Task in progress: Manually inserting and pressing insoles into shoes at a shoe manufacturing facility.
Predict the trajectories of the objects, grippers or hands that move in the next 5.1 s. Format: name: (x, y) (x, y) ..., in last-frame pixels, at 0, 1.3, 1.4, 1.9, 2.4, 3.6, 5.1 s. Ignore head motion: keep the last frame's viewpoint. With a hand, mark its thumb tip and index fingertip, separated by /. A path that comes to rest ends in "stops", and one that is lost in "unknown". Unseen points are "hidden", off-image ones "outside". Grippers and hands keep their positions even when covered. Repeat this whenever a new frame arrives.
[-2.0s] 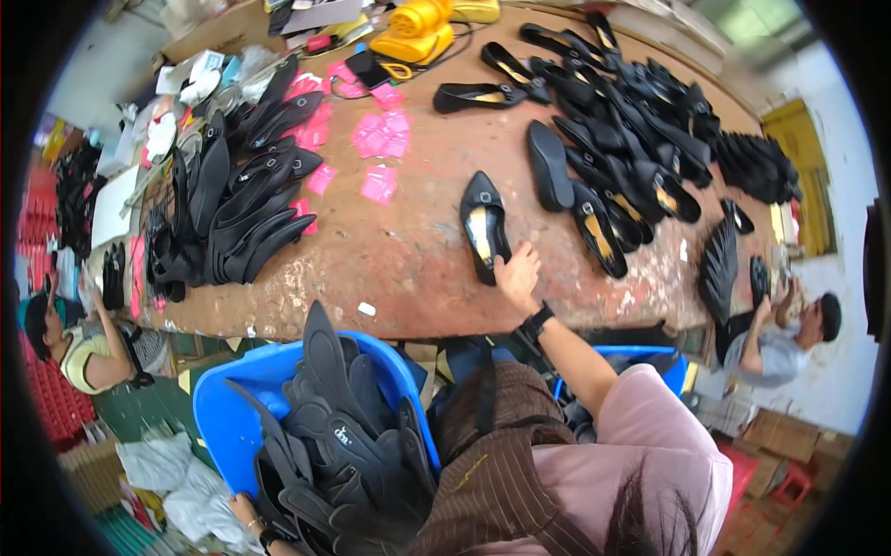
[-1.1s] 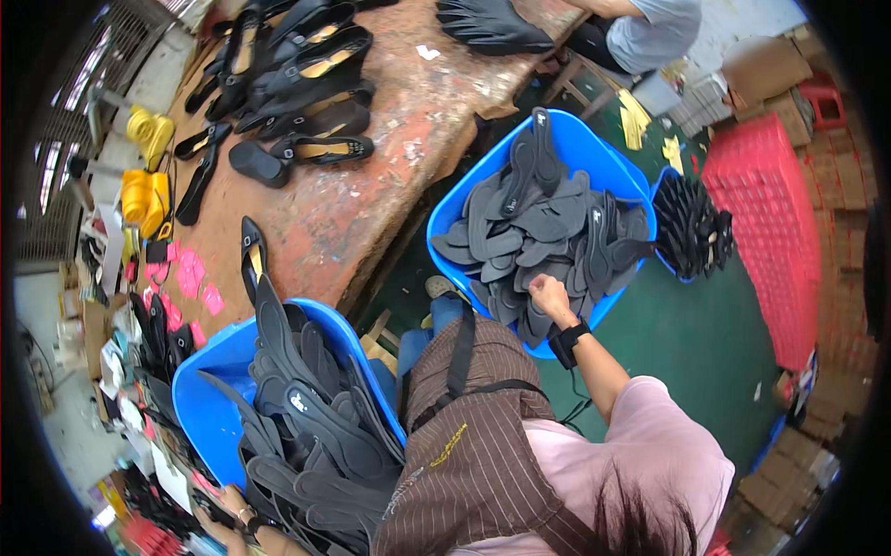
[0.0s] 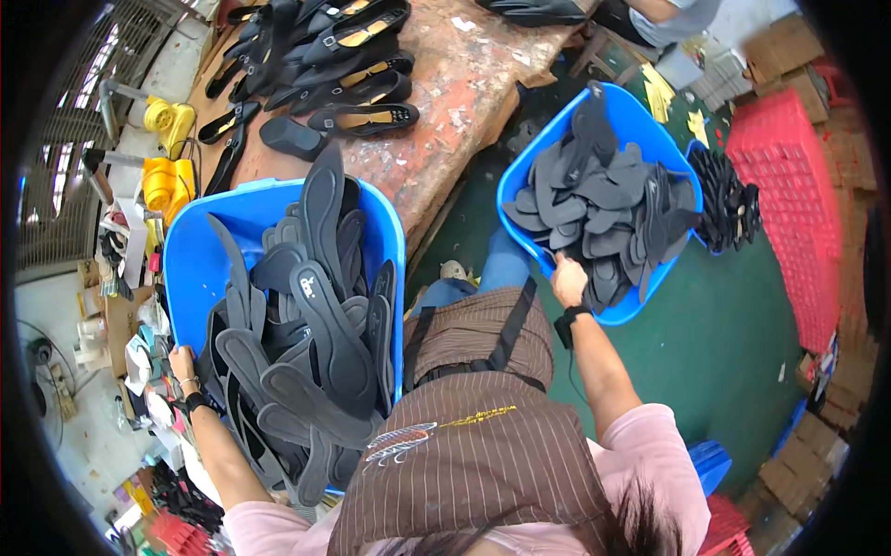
blue plastic basket of insoles: (285, 334) (303, 226) (342, 189) (597, 143) (627, 200) (658, 120) (658, 120)
blue plastic basket of insoles: (600, 203) (605, 103) stops
pile of black flat shoes: (323, 63) (323, 63) (323, 63) (323, 63) (323, 63) (323, 63) (290, 147)
bunch of dark grey insoles: (306, 375) (303, 283) (329, 250) (608, 172) (634, 220) hidden hidden
left hand: (183, 345)/(190, 352) (165, 181)/(170, 179) (179, 125)/(187, 113) (556, 0)/(514, 5) (593, 96)/(567, 102) (215, 56)/(211, 61) (206, 82)/(195, 86)
right hand: (560, 265)/(558, 259) (462, 263)/(451, 240) (502, 230)/(490, 216) (710, 218)/(701, 212) (712, 242)/(705, 244) outside (290, 66)/(279, 61)

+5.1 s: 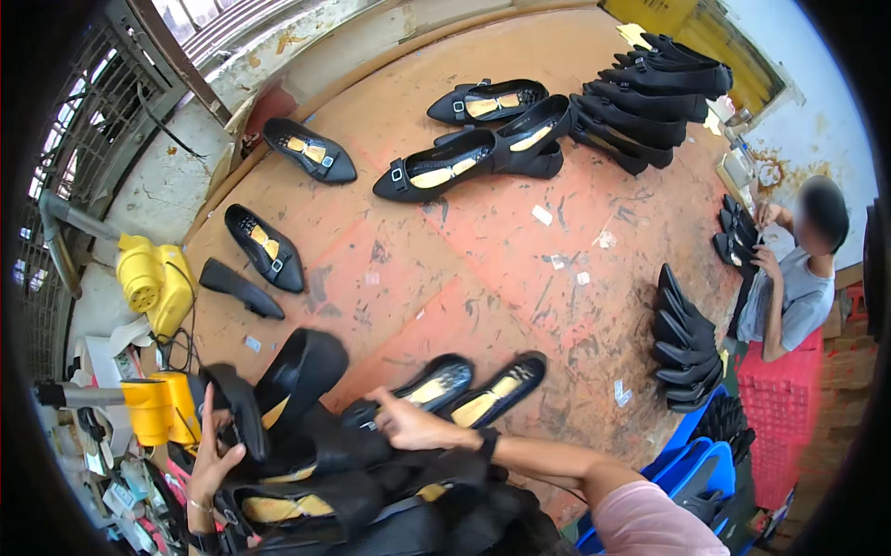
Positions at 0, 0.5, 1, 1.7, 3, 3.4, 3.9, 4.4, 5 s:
pile of black flat shoes: (362, 480) (336, 477) (336, 477) (336, 477) (383, 511) (444, 451) (386, 482) (326, 495) (318, 521)
black buckled flat shoe: (309, 150) (309, 150) (328, 137) (357, 263) hidden hidden hidden hidden hidden
small bunch of black flat shoes: (487, 136) (487, 136) (489, 135) (455, 222) (345, 442) hidden hidden hidden hidden
left hand: (245, 447)/(207, 388) (254, 278)/(260, 206) (380, 150)/(350, 120) (315, 318)/(345, 219) outside outside outside outside outside
right hand: (391, 429)/(365, 395) (521, 185)/(520, 172) (553, 73)/(539, 74) (503, 200)/(502, 196) outside unknown

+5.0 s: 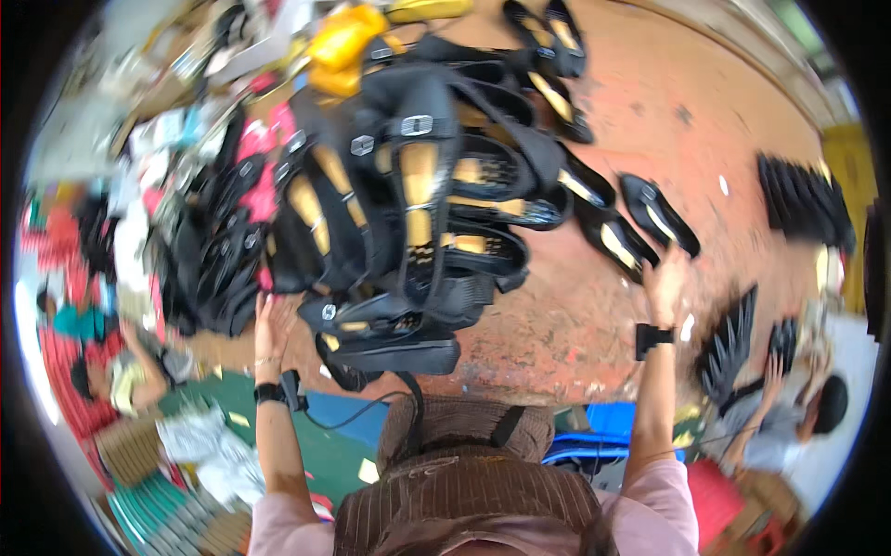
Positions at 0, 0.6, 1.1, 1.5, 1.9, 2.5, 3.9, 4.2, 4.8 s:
pile of black flat shoes: (411, 215) (389, 166) stops
pair of black flat shoes: (638, 229) (623, 301) (383, 189) (341, 298) hidden hidden hidden hidden hidden
bunch of dark grey insoles: hidden hidden hidden hidden (559, 510) (559, 510) (567, 525) outside (610, 333)
left hand: (267, 299)/(264, 290) (345, 375)/(337, 366) (296, 418)/(290, 403) outside outside outside (571, 540)/(588, 512) outside/(586, 545) (541, 422)/(576, 343)
right hand: (648, 261)/(673, 240) (642, 325)/(643, 329) (434, 293)/(460, 268) (421, 430)/(417, 420) (517, 501)/(523, 495) outside (557, 536)/(561, 523) outside (615, 393)/(615, 375)

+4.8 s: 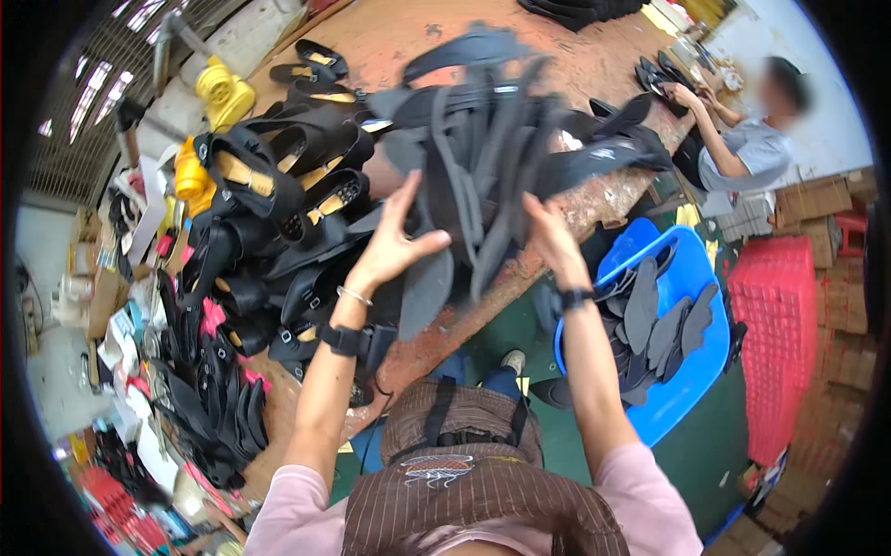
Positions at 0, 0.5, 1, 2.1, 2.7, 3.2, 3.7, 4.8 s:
blue plastic basket of insoles: (651, 334) (651, 334) (651, 334) (651, 334) (651, 334) (641, 323) (670, 357) (600, 445)
bunch of dark grey insoles: (473, 167) (430, 152) (441, 153) stops
few dark grey insoles: (599, 146) (586, 117) (586, 117) (574, 96) (519, 162) (519, 162) (519, 162) hidden
black insole with white logo: (554, 393) (554, 393) (554, 393) (554, 393) (553, 350) (573, 344) (613, 338) (427, 236)
left hand: (454, 247)/(421, 175) (427, 216)/(398, 164) (412, 194)/(390, 160) (385, 267)/(355, 225) (405, 260)/(398, 219) (580, 360)/(601, 330) (643, 399)/(653, 384) (456, 262)/(440, 238)
right hand: (534, 204)/(537, 203) (497, 195)/(518, 187) (565, 186)/(569, 174) (566, 131)/(572, 124) (618, 340)/(619, 334) (601, 404)/(595, 400) (628, 439)/(629, 438) (569, 464)/(568, 462)

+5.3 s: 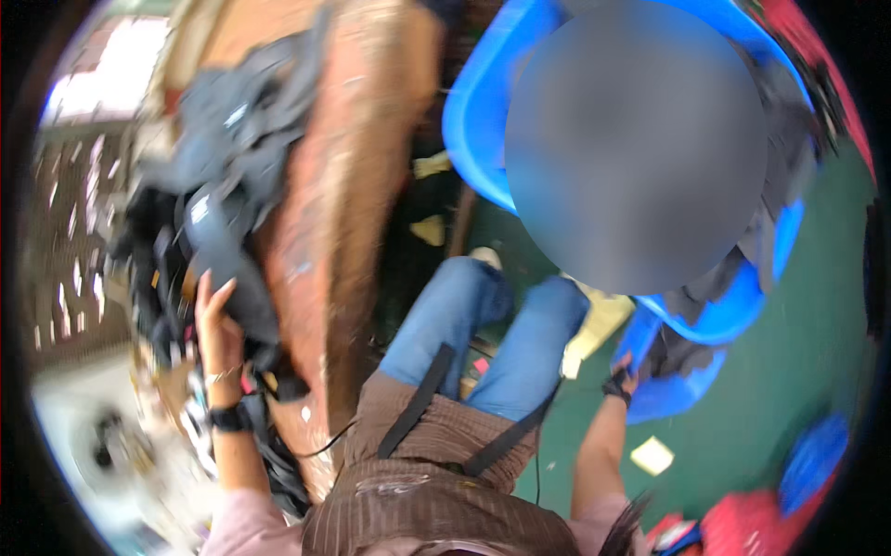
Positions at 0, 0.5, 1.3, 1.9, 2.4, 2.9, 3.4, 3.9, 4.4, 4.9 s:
blue plastic basket of insoles: (671, 364) (431, 457) stops
black buckled flat shoe: (292, 377) (292, 377) (289, 385) (256, 361) (258, 381) stops
black insole with white logo: (230, 264) (275, 441) (280, 394) (246, 386) (258, 421) (314, 452) (252, 423) (303, 425) stops
black buckled flat shoe: hidden hidden (273, 335) (273, 335) (273, 335) (275, 352) (317, 424) (312, 427) (300, 433) (318, 428)
left hand: (224, 296)/(216, 274) (306, 436)/(297, 415) (286, 388)/(281, 390) (260, 367)/(249, 368) (278, 375)/(290, 360) (296, 365)/(305, 359) (319, 447)/(298, 437) (328, 452)/(290, 452) (321, 455)/(294, 440) (315, 444)/(315, 440)
right hand: (628, 352)/(627, 356) (598, 404)/(591, 383) (286, 376)/(295, 345) (258, 368)/(259, 356) (278, 418)/(274, 381) (307, 423)/(306, 388) (274, 413)/(274, 397) (316, 441)/(309, 438) (325, 445)/(319, 440) (330, 438)/(327, 434)

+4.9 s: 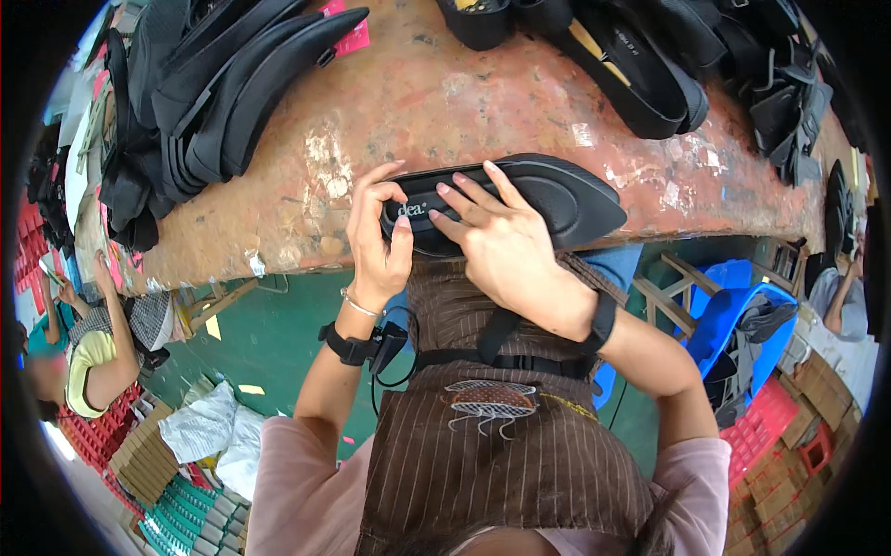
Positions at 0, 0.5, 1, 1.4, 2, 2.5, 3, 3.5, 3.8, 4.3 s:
black insole with white logo: (504, 206) (521, 186) (516, 176) (520, 162) (431, 156) (353, 157) (329, 184) stops
black buckled flat shoe: (494, 211) (520, 170) (526, 162) (527, 156) (512, 135) (351, 145) (329, 168) stops
black buckled flat shoe: hidden hidden hidden hidden (667, 73) (667, 73) (667, 73) (500, 94) (487, 111) (487, 111)
black insole with white logo: hidden hidden hidden hidden hidden (828, 108) (834, 105) (698, 87) (786, 157) (760, 117)
black insole with white logo: hidden hidden hidden hidden hidden hidden hidden (750, 85) (803, 143) (827, 305)
left hand: (411, 216)/(401, 199) (529, 286)/(529, 245) (529, 287)/(526, 246) (526, 288)/(516, 265) (534, 278)/(530, 243) (393, 283)/(378, 234) (695, 177)/(695, 102) (486, 207)/(481, 192) (661, 240)/(651, 112) (778, 184)/(755, 139)
right hand: (467, 238)/(445, 213) (554, 153)/(567, 136) (546, 179)/(522, 129) (534, 200)/(544, 137) (511, 129)/(517, 132) (819, 94)/(817, 88) unknown

